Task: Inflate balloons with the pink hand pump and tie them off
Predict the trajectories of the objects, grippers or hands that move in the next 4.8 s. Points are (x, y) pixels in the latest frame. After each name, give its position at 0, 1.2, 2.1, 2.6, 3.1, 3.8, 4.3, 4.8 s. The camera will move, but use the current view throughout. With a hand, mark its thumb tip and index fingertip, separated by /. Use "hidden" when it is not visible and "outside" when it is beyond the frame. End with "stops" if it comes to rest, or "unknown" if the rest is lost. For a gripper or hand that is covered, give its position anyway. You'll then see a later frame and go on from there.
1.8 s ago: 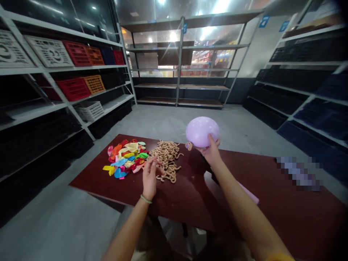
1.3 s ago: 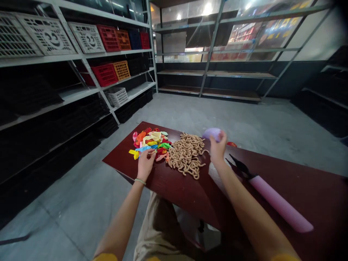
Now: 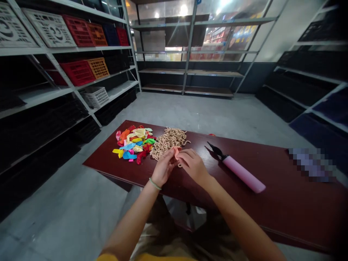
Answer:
peach balloon: (177, 152) (177, 143) (182, 145) (172, 143) (164, 136) (163, 129) stops
pink hand pump: (239, 170) (222, 163) (214, 163) (195, 163) (210, 181) (193, 165) (207, 176) (191, 163)
left hand: (174, 151)/(177, 150) (176, 141)/(177, 140) (186, 144)/(185, 144) (172, 142)/(177, 146) (169, 141)/(173, 146) (171, 137)/(175, 143) (171, 135)/(174, 139) (170, 135)/(174, 140)
right hand: (181, 158)/(176, 159) (214, 166)/(211, 155) (205, 165)/(208, 152) (197, 170)/(194, 156) (220, 194)/(216, 176) (198, 175)/(199, 161) (219, 189)/(217, 175) (197, 174)/(196, 160)

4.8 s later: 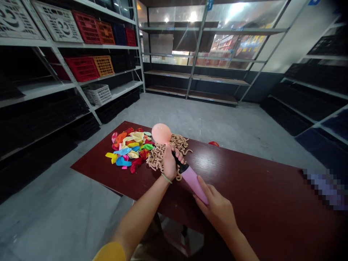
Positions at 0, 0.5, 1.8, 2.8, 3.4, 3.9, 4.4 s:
pink hand pump: (192, 181) (208, 196) (189, 181) (200, 195) (190, 179) (207, 206) (186, 181)
left hand: (171, 144)/(174, 150) (164, 141)/(167, 147) (169, 143)/(172, 149) (174, 144)/(176, 151) (169, 142)/(171, 149) (164, 140)/(168, 147) (168, 141)/(170, 148)
right hand: (198, 193)/(198, 177) (221, 216)/(216, 200) (194, 197)/(194, 178) (209, 218)/(208, 195) (197, 193)/(196, 174) (218, 229)/(216, 205) (192, 196)/(192, 177)

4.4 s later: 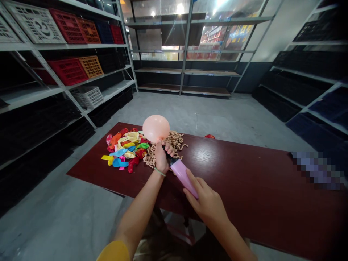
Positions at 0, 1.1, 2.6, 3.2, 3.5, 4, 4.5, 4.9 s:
pink hand pump: (182, 175) (198, 191) (185, 176) (197, 191) (187, 180) (204, 198) (186, 178) (195, 189)
left hand: (162, 138)/(165, 145) (165, 140)/(168, 145) (165, 140)/(168, 146) (165, 140)/(169, 146) (168, 141)/(172, 147) (167, 140)/(169, 146) (167, 140)/(171, 146) (164, 139)/(166, 145)
right hand: (189, 188)/(188, 170) (207, 210)/(205, 188) (189, 188)/(190, 170) (205, 206)/(204, 186) (191, 192)/(192, 173) (214, 218)/(213, 196) (192, 191)/(193, 173) (203, 205)/(202, 184)

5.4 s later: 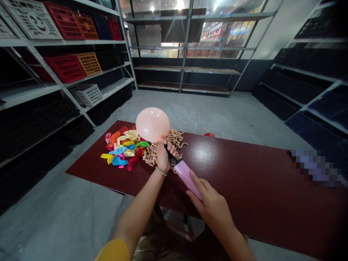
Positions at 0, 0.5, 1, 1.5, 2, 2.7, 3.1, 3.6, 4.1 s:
pink hand pump: (185, 176) (191, 179) (191, 180) (203, 193) (184, 176) (182, 172) (199, 192) (182, 171) (191, 178)
right hand: (192, 191)/(191, 172) (197, 192)/(196, 175) (197, 196)/(196, 176) (213, 209)/(210, 189) (191, 189)/(190, 170) (187, 183)/(187, 166) (208, 209)/(206, 187) (188, 182)/(187, 165) (198, 194)/(198, 174)

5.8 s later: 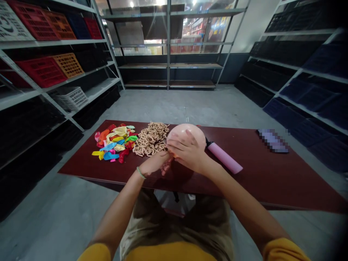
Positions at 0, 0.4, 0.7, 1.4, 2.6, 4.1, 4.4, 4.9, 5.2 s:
peach balloon: (186, 140) (188, 144) (186, 144) (186, 143) (167, 161) (194, 156) (191, 162) (189, 124) (183, 129)
short tan cord: hidden hidden hidden hidden hidden (179, 134) (175, 139) stops
left hand: (174, 153)/(171, 163) (170, 155)/(166, 164) (167, 156)/(163, 164) (154, 150)/(157, 149) (149, 147)/(149, 150) (179, 140)/(178, 143) (177, 134)/(176, 139) (174, 131)/(174, 136) (171, 133)/(170, 137)
right hand: (178, 154)/(167, 148) (174, 153)/(169, 149) (168, 155)/(167, 153) (171, 148)/(168, 150) (167, 136)/(160, 130) (188, 130)/(186, 134) (186, 140)/(179, 143) (171, 149)/(174, 142) (182, 146)/(180, 149)

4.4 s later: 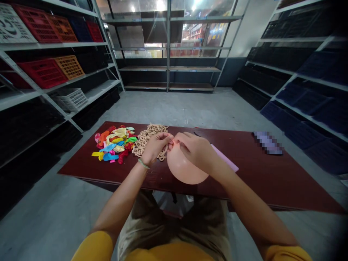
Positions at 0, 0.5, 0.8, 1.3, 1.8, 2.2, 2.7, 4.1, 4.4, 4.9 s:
peach balloon: (188, 162) (187, 127) (180, 131) (174, 134) (177, 152) (175, 153) (175, 156) (177, 157) stops
short tan cord: (173, 141) (171, 142) (172, 143) (180, 144) (181, 147) (178, 148) (171, 150) (170, 151) (173, 152) (169, 153)
left hand: (174, 136)/(174, 141) (172, 133)/(172, 138) (169, 135)/(168, 138) (170, 148)/(172, 148) (176, 155)/(178, 156) (173, 151)/(171, 154) stops
right hand: (183, 142)/(177, 145) (169, 150)/(172, 144) (179, 147)/(178, 150) (191, 143)/(191, 149) (190, 144)/(189, 148) (186, 146)/(186, 150) (177, 144)/(175, 149) unknown

